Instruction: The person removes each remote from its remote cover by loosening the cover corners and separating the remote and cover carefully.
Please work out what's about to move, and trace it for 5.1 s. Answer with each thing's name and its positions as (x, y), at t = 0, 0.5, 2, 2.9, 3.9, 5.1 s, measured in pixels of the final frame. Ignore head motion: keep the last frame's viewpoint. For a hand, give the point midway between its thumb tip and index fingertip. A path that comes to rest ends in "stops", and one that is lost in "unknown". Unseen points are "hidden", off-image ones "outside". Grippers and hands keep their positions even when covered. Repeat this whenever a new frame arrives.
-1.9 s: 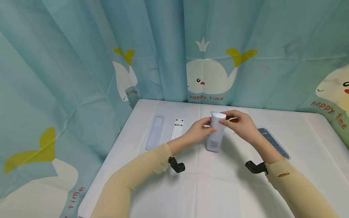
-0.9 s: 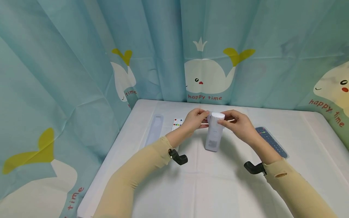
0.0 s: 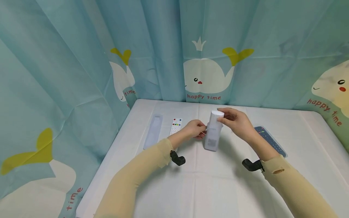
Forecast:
left hand: (206, 129) (206, 125) (219, 125) (207, 127) (204, 134) (219, 130)

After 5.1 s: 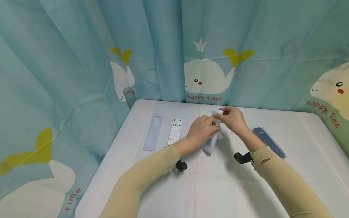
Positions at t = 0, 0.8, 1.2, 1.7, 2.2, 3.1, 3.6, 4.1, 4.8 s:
white remote control: (215, 130) (215, 126) (215, 131) (214, 131) (213, 131) (215, 128) (216, 128) (219, 124) (218, 121)
translucent silicone remote cover: (210, 143) (213, 146) (212, 141) (211, 141) (210, 142) (213, 148) (214, 148) (215, 135) (213, 132)
left hand: (219, 130) (219, 137) (207, 131) (205, 132) (204, 139) (219, 142) (218, 141) (204, 133) (208, 133)
right hand: (217, 113) (215, 113) (218, 114) (216, 115) (216, 114) (216, 114) (218, 116) (224, 110) (223, 108)

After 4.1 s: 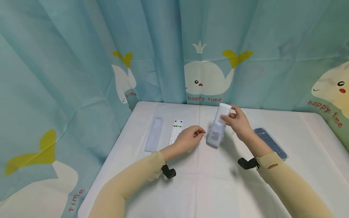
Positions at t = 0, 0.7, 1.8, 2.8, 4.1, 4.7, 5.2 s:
translucent silicone remote cover: (215, 136) (214, 133) (213, 140) (214, 141) (212, 146) stops
left hand: (205, 134) (208, 134) (212, 138) (211, 142) (215, 142) (212, 144) (213, 145)

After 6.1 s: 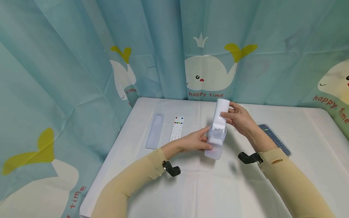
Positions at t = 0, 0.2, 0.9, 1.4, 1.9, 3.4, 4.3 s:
translucent silicone remote cover: (215, 144) (215, 145) (213, 141) (213, 143) (213, 147) (212, 151) (208, 153)

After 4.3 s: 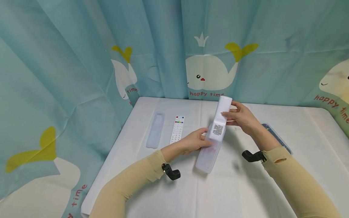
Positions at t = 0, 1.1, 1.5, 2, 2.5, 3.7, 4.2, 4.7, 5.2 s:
white remote control: (221, 119) (234, 108) (234, 108) (231, 110) (228, 113) (219, 133) (217, 134) stops
translucent silicone remote cover: (209, 152) (207, 150) (205, 149) (202, 147) (200, 146) (198, 143) stops
left hand: (213, 138) (208, 140) (205, 139) (202, 137) (200, 137) (197, 134) stops
right hand: (225, 107) (241, 99) (237, 103) (235, 105) (231, 111) (224, 135) (222, 136) stops

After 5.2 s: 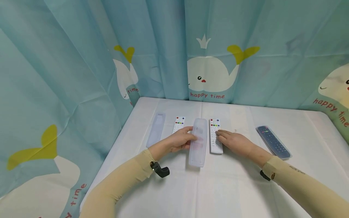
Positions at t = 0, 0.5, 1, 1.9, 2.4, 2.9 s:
translucent silicone remote cover: (198, 143) (199, 139) (198, 134) (199, 135) (197, 135) (197, 137)
left hand: (197, 133) (197, 130) (196, 124) (198, 126) (197, 127) (207, 123)
right hand: (221, 139) (220, 139) (229, 133) (234, 137) (234, 138) (241, 131)

